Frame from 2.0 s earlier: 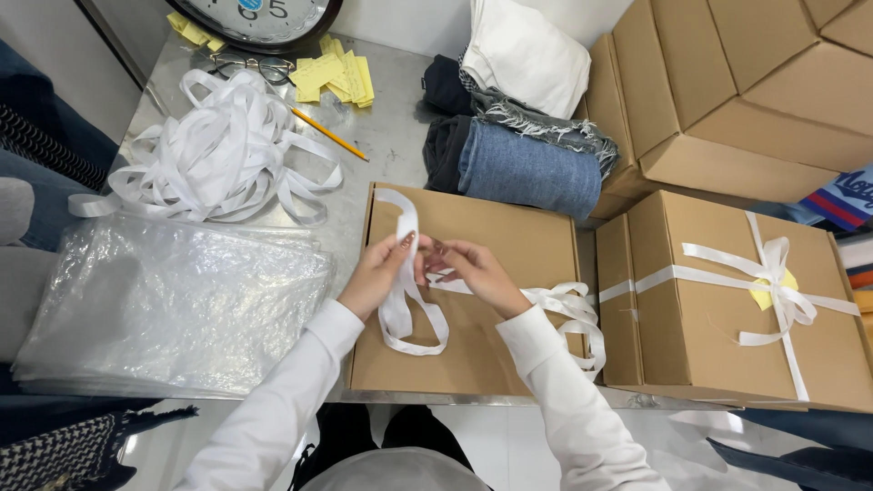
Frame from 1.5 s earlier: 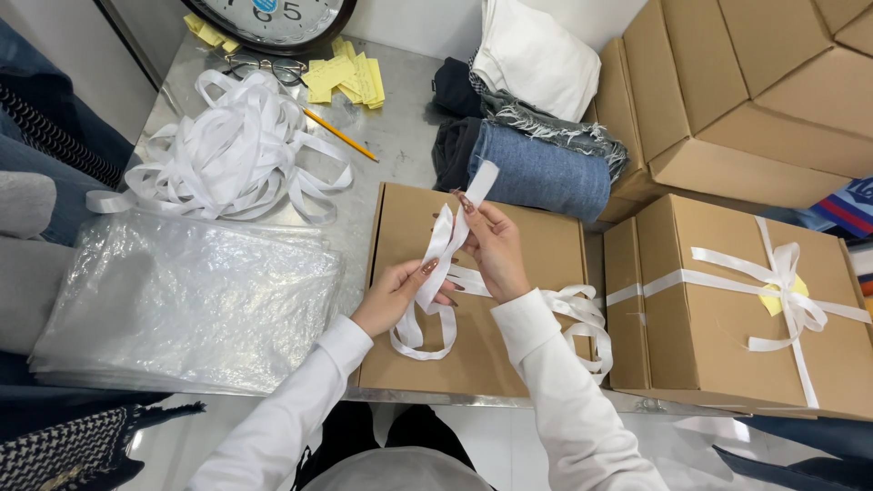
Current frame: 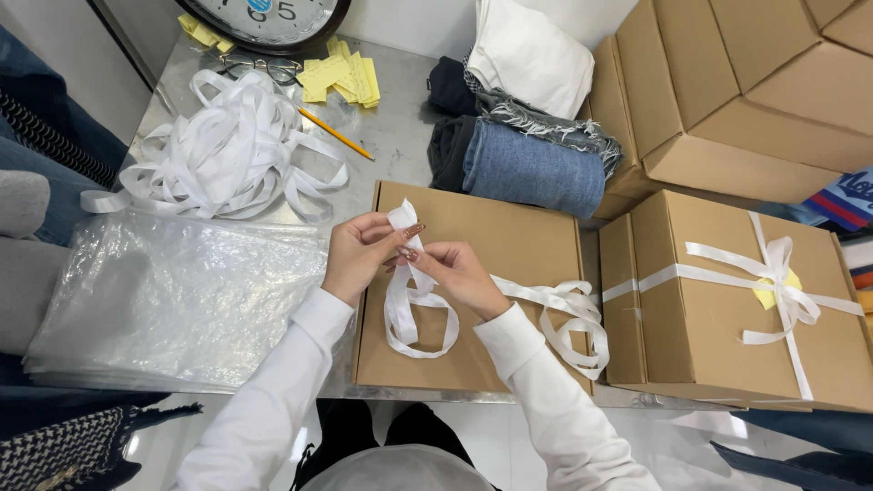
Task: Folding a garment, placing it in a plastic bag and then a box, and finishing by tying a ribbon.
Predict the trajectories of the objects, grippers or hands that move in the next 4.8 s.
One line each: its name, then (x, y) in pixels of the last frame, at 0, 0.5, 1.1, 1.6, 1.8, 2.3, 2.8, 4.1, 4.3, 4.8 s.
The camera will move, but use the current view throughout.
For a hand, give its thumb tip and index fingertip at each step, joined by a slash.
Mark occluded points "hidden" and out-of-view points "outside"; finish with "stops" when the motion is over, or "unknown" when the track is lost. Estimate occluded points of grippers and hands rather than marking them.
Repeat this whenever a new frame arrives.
long white ribbon: (412, 273) (409, 281) (383, 272) (374, 267) (377, 267) (399, 309) (348, 263) (412, 306) (411, 307) (354, 257)
left hand: (418, 232)/(409, 221) (398, 213)/(388, 209) (254, 193)/(243, 202) (157, 233)/(144, 245) (217, 216)/(145, 209) (359, 243)/(374, 224) (289, 230)/(299, 209) (363, 242)/(371, 216) (355, 239)/(364, 210) (189, 228)/(194, 195)
right hand: (399, 251)/(394, 260) (380, 252)/(383, 287) (390, 275)/(408, 305) (405, 266)/(436, 287) (392, 251)/(421, 279) (373, 249)/(393, 277) (356, 256)/(391, 279) (369, 239)/(390, 266) (368, 239)/(391, 268) (383, 249)/(412, 271)

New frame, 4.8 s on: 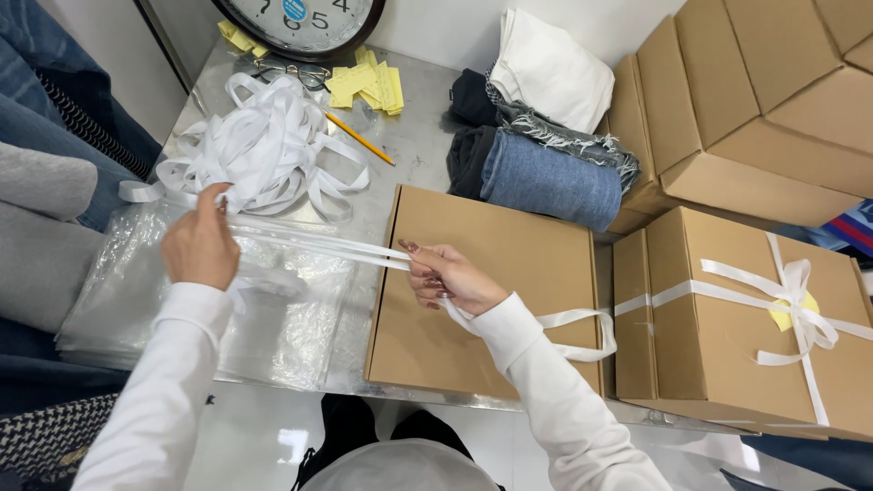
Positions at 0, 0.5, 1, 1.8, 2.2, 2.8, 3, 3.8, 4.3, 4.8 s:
long white ribbon: (375, 255) (352, 256) (320, 276) (313, 245) (271, 250) (326, 253) (346, 301) (386, 220) (382, 257) (324, 250)
left hand: (220, 220)/(226, 188) (233, 217)/(220, 206) (398, 240)/(411, 213) (236, 224)/(249, 194) (122, 229)/(126, 205) (293, 221)/(288, 189) (412, 256)/(421, 222) (198, 156)/(198, 161) (230, 125)/(224, 137) (77, 126)/(84, 140)
right hand: (405, 248)/(431, 271) (421, 242)/(447, 270) (407, 234)/(423, 266) (392, 245)/(420, 274) (440, 245)/(462, 274) (447, 232)/(440, 257) (422, 241)/(423, 273) (523, 299)/(535, 312) (510, 274)/(494, 279) (415, 297)/(433, 281)

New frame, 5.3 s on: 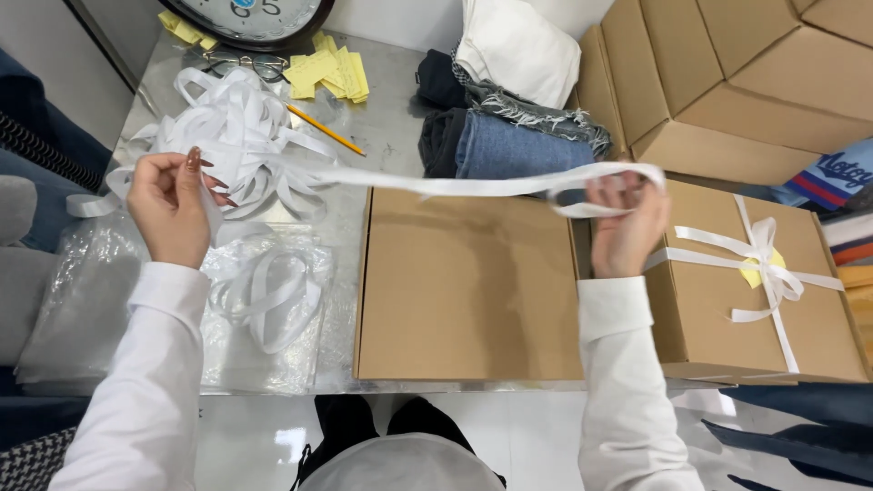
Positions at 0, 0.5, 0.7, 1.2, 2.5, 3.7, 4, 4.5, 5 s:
long white ribbon: (348, 179) (473, 245) (476, 252) (503, 251) (522, 239) (523, 257) (535, 256) (486, 264) (401, 258)
left hand: (194, 153)/(189, 165) (438, 215)/(441, 211) (464, 218)/(467, 213) (483, 247)/(481, 242) (499, 239)/(502, 240) (511, 252)/(512, 256) (518, 253)/(519, 254) (465, 270)/(475, 243) (192, 259)/(193, 254)
right hand: (647, 184)/(644, 176) (711, 247)/(700, 247) (621, 272)/(625, 271) (506, 278)/(518, 215) (650, 234)/(621, 235) (568, 303)/(593, 296) (576, 248)/(567, 236) (505, 257)/(501, 260) (498, 259)/(495, 263)

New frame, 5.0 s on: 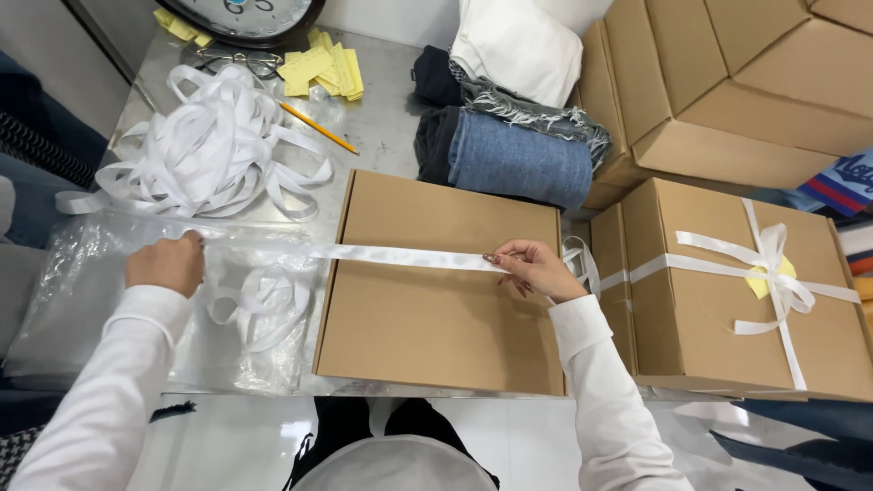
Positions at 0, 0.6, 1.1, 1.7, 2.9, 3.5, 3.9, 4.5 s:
long white ribbon: (396, 256) (406, 274) (433, 273) (443, 272) (445, 275) (448, 274) (441, 280) (438, 267)
flat brown cardboard box: (445, 281) (445, 281) (445, 281) (445, 281) (445, 288) (446, 290) (439, 288) (439, 262)
left hand: (189, 253)/(192, 248) (340, 250)/(352, 222) (373, 262)/(368, 267) (333, 246)/(331, 248) (327, 254)/(326, 262) (338, 250)/(333, 264) (315, 256)/(316, 253) (308, 222)/(315, 235)
right hand: (493, 260)/(491, 263) (474, 262)/(471, 262) (501, 276)/(500, 277) (560, 296)/(561, 294) (565, 289)/(559, 293) (564, 287)/(555, 289) (565, 294)/(553, 295) (582, 284)/(571, 283)

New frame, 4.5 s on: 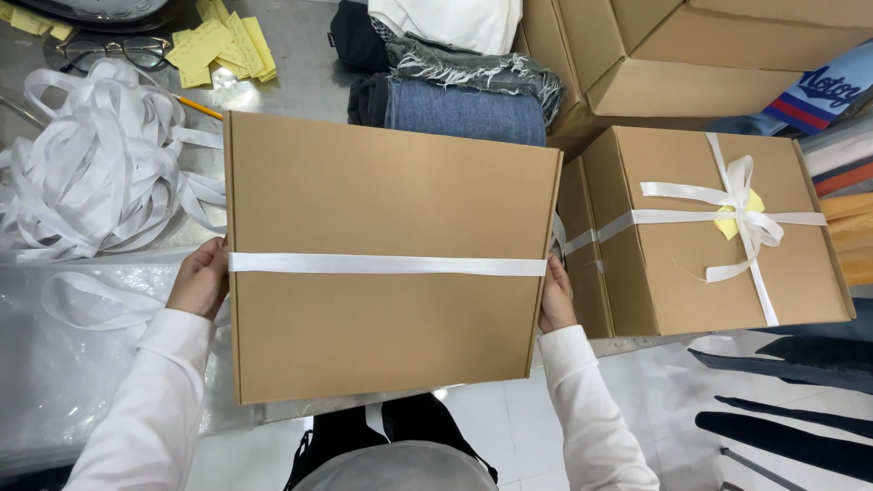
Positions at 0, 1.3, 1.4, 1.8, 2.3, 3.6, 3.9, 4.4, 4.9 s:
long white ribbon: (389, 265) (395, 220) (396, 218) (143, 318) (138, 329) (235, 339) (232, 327) (219, 325) (219, 312)
flat brown cardboard box: (389, 259) (406, 161) (405, 160) (428, 225) (425, 347) (391, 310) stops
left hand: (232, 241)/(243, 254) (240, 181)/(246, 168) (239, 184)/(240, 167) (264, 238)/(269, 234) (241, 324)/(248, 346) (245, 313)/(221, 317) (228, 309)/(219, 308) (187, 306)/(202, 307) (195, 298)/(190, 302)
right hand: (546, 255)/(534, 256) (559, 184)/(559, 173) (557, 182)/(558, 170) (557, 225)/(558, 219) (577, 314)/(580, 318) (531, 290)/(528, 292) (531, 286)/(532, 284) (537, 291)/(537, 289) (562, 262)/(558, 269)

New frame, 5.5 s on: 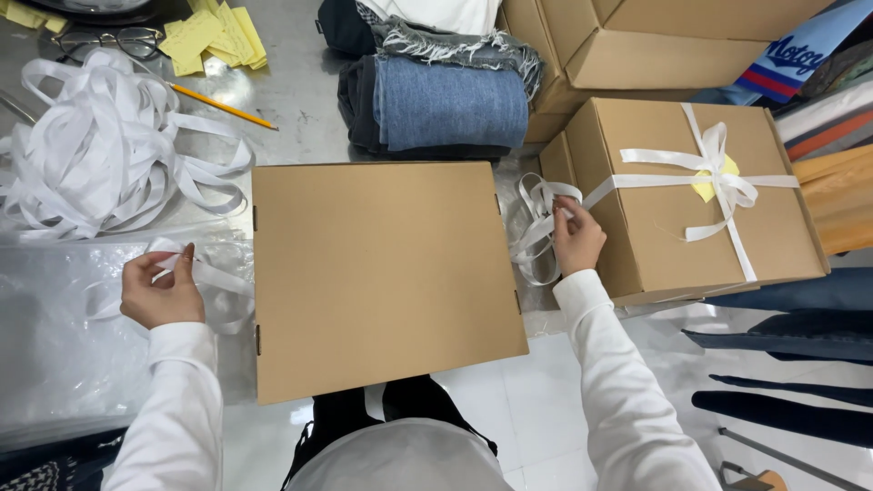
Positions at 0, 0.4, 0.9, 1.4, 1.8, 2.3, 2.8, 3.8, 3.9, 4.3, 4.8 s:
long white ribbon: (211, 276) (212, 270) (228, 248) (277, 253) (276, 257) (395, 230) (306, 225) (338, 226) (349, 226) (379, 217) (392, 218)
left hand: (187, 250)/(167, 257) (181, 235)/(160, 251) (252, 244)/(216, 257) (291, 229)/(286, 208) (368, 257)/(380, 247) (354, 250)/(352, 243) (360, 217)/(370, 220) (351, 235)/(361, 236) (350, 240)/(359, 239) (347, 226)/(356, 225) (352, 218)/(352, 250)
right hand: (560, 210)/(557, 199) (560, 195)/(564, 192) (540, 208)/(541, 220) (497, 199)/(489, 204) (371, 201)/(367, 199) (275, 231)/(282, 226) outside (354, 195)/(357, 222) (374, 190)/(386, 219) (559, 139)/(547, 147) (757, 121)/(746, 131)

